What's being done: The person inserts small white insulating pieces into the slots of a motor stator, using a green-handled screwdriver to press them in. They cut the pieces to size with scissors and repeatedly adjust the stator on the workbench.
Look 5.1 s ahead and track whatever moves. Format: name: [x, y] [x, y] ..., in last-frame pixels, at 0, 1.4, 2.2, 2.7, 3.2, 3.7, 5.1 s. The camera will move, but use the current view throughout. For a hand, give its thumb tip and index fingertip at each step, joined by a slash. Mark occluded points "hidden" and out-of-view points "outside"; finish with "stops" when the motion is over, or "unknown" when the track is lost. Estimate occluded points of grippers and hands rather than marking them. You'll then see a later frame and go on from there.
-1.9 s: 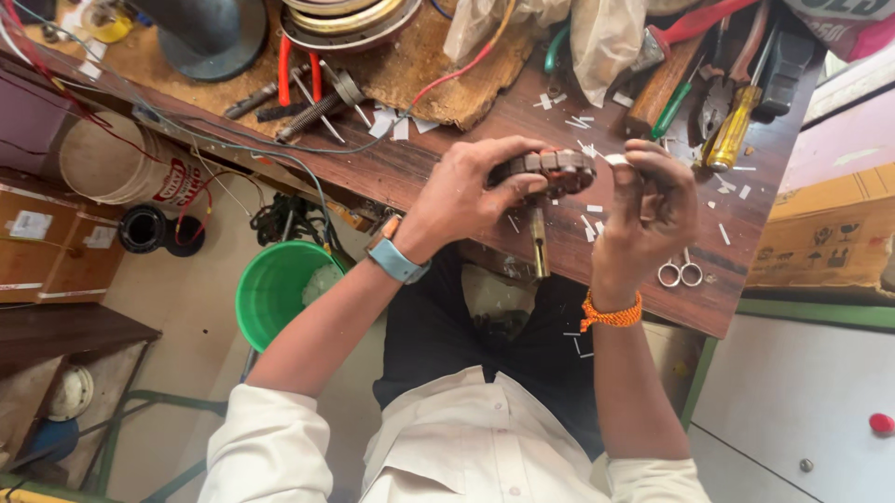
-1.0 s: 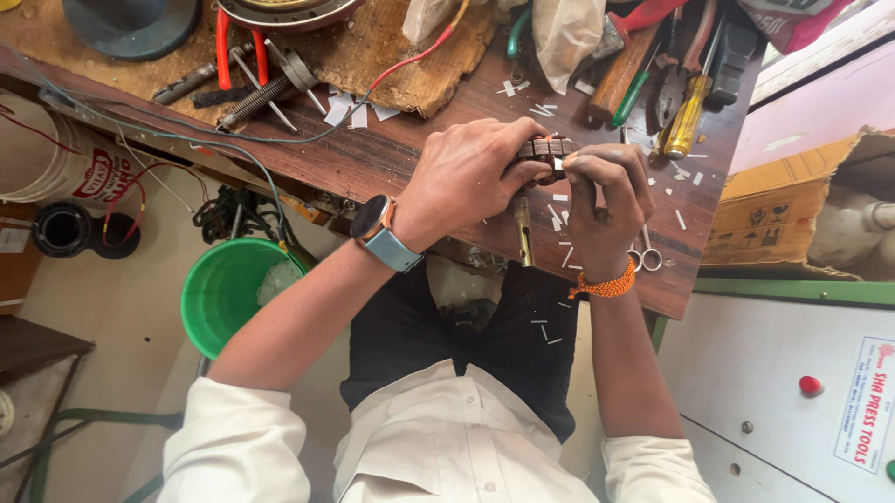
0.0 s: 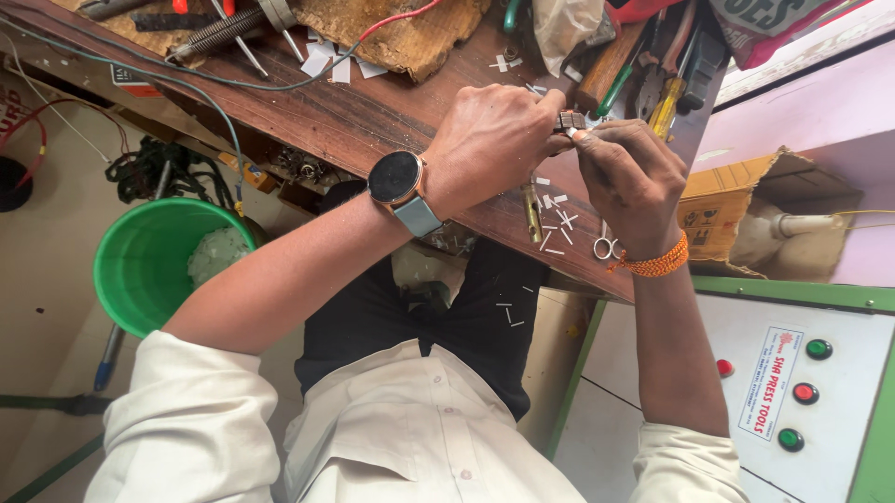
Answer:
motor stator with shaft: [562, 126] [534, 117] [500, 156] [507, 162] [506, 186] [516, 175] [551, 129]
small white insulating piece: [572, 133] [539, 117] [503, 165] [512, 165] [511, 197] [522, 190] [564, 132]
left hand: [565, 142]/[537, 116] [528, 124]/[513, 104] [500, 174]/[494, 122] [507, 173]/[512, 124] [516, 202]/[526, 151] [517, 193]/[524, 142] [529, 157]/[549, 97]
right hand: [579, 143]/[581, 135] [555, 136]/[545, 117] [494, 183]/[520, 125] [505, 177]/[526, 128] [509, 201]/[530, 161] [523, 192]/[538, 152] [576, 145]/[569, 133]

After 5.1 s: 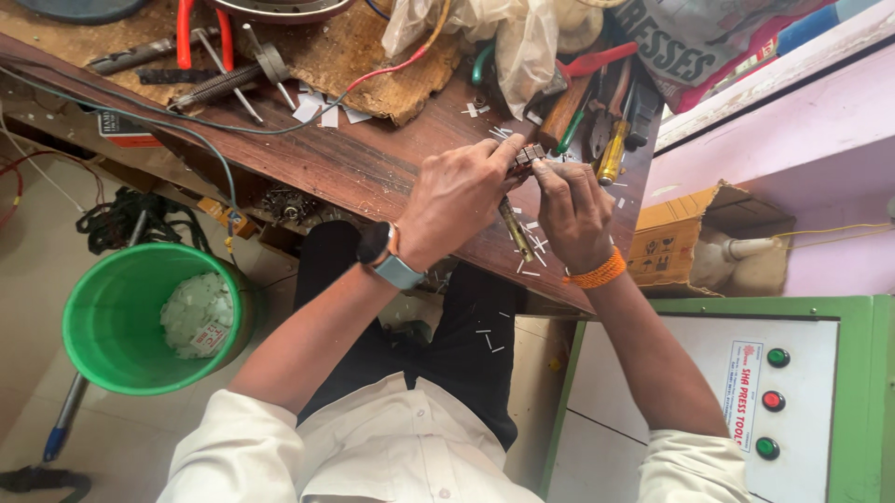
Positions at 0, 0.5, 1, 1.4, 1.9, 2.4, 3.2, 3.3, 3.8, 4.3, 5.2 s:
motor stator with shaft: [523, 159] [516, 168] [502, 180] [501, 181] [500, 195] [498, 215] [507, 220] [510, 219] [523, 226] [525, 198] [533, 183]
small white insulating piece: [534, 162] [529, 166] [524, 163] [522, 167] [512, 194] [491, 223] [494, 228] [499, 227] [502, 221] [503, 204] [519, 247]
left hand: [505, 185]/[519, 132] [508, 183]/[519, 133] [504, 175]/[518, 129] [503, 179]/[519, 130] [487, 202]/[515, 155] [490, 226]/[481, 184] [491, 231]/[484, 186] [494, 231]/[488, 186] [482, 217]/[493, 187] [483, 205]/[498, 177] [493, 229]/[481, 191]
right hand: [545, 173]/[538, 162] [544, 179]/[533, 164] [534, 169]/[535, 160] [535, 182]/[531, 164] [518, 201]/[542, 173] [487, 229]/[506, 188] [497, 224]/[506, 193] [499, 223]/[509, 191] [565, 240]/[569, 219] [514, 203]/[500, 206] [530, 258]/[519, 254]

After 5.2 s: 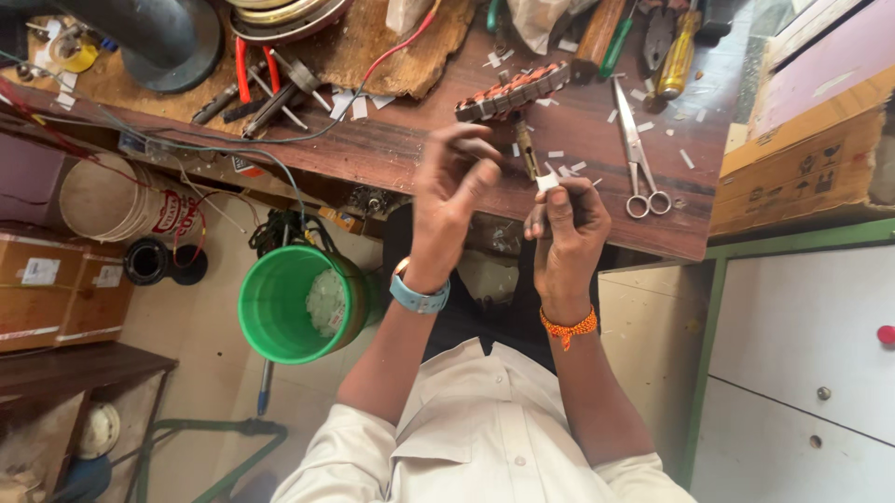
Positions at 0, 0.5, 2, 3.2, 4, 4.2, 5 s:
small white insulating piece: [547, 182] [505, 189] [559, 245] [550, 241] [583, 265] [583, 275] [543, 235]
steel scissors: [635, 154] [635, 155] [565, 303] [564, 296] [697, 246] [697, 235] [556, 286]
left hand: [499, 166]/[484, 128] [497, 189]/[502, 174] [552, 235]/[557, 238] [542, 231]/[546, 234] [578, 275]/[582, 243] [571, 285]/[580, 267] [534, 228]/[536, 230]
right hand: [559, 191]/[551, 189] [633, 199]/[652, 190] [547, 373]/[534, 332] [554, 374]/[547, 342] [595, 263]/[615, 252] [597, 278]/[612, 263] [537, 375]/[530, 330]

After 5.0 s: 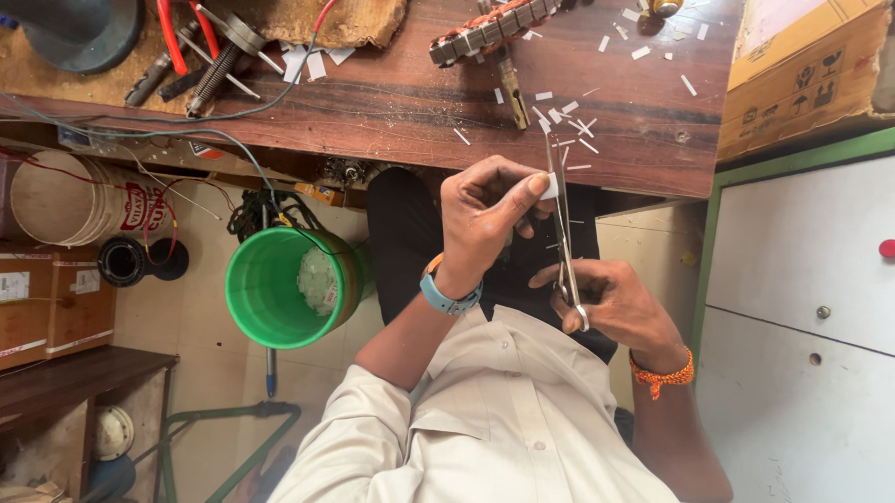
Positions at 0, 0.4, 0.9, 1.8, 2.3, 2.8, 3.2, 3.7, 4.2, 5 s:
small white insulating piece: [550, 186] [545, 169] [523, 161] [535, 182] [519, 165] [494, 197] [503, 190] [530, 196] [557, 214] [560, 210]
steel scissors: [564, 238] [574, 239] [593, 218] [544, 243] [591, 225] [663, 60] [655, 66] stops
left hand: [539, 180]/[541, 181] [536, 158]/[543, 160] [514, 167]/[520, 144] [529, 177]/[531, 178] [510, 160]/[515, 156] [488, 200]/[489, 195] [496, 185]/[495, 193] [516, 190]/[519, 188] [553, 211]/[554, 210] [551, 228]/[560, 210]
right hand: [554, 333]/[540, 287] [561, 311]/[558, 291] [572, 298]/[557, 246] [537, 329]/[528, 280] [577, 296]/[576, 270] [692, 111]/[694, 78] [641, 124]/[635, 83] [540, 200]/[543, 192] [563, 217]/[576, 214] [569, 207]/[572, 208]

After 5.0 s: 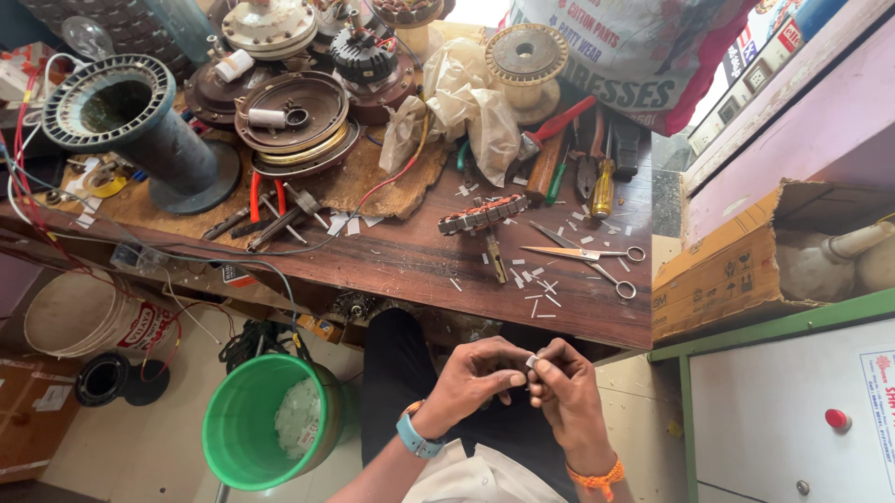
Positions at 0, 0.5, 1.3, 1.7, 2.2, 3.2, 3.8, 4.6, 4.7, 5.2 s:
motor stator with shaft: [484, 217] [484, 217] [484, 217] [484, 217] [489, 234] [489, 229] [503, 232] [502, 235] [504, 236] [506, 229]
small white insulating piece: [531, 361] [519, 366] [566, 394] [591, 409] [606, 341] [498, 250] [520, 233] [509, 229] stops
left hand: [521, 373]/[529, 358] [513, 370]/[511, 373] [516, 363]/[517, 361] [510, 274]/[512, 230] [501, 239]/[469, 164] [494, 241]/[501, 207] [507, 242]/[517, 209] [505, 237]/[510, 216] [504, 240]/[508, 219] [508, 236]/[509, 210]
right hand: [539, 359]/[541, 360] [529, 369]/[530, 367] [526, 364]/[522, 362] [599, 419]/[591, 406] [604, 335]/[615, 338] [505, 250]/[510, 246] [529, 234]/[530, 228] [521, 234]/[519, 224] [523, 237]/[519, 225] [515, 235]/[513, 225]

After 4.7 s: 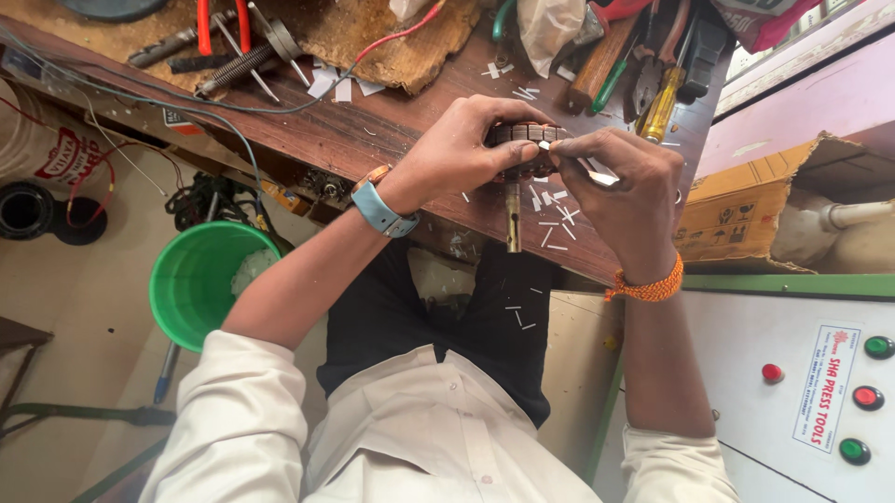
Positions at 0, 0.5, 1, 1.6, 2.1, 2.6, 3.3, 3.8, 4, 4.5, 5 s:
motor stator with shaft: [526, 144] [527, 136] [511, 142] [502, 172] [493, 176] [501, 182] [523, 171] [522, 162] [528, 164] [521, 169] [524, 172]
small white insulating piece: [544, 145] [542, 138] [529, 157] [513, 180] [503, 188] [506, 193] [512, 184] [524, 175] [526, 175] [524, 185] [526, 192]
left hand: [530, 152]/[539, 125] [537, 149]/[546, 115] [528, 149]/[537, 111] [516, 187]/[511, 132] [505, 193]/[495, 150] [507, 194]/[499, 155] [524, 181]/[516, 145] [519, 181]/[512, 132] [523, 185]/[521, 137] [523, 188]/[517, 149] [525, 195]/[524, 157]
right hand: [558, 156]/[559, 141] [551, 152]/[553, 140] [537, 150]/[534, 136] [516, 192]/[534, 146] [499, 195]/[516, 157] [506, 205]/[525, 161] [519, 192]/[541, 151] [520, 182]/[542, 140] [522, 182]/[541, 136] [517, 190]/[533, 144] [523, 199]/[539, 152]

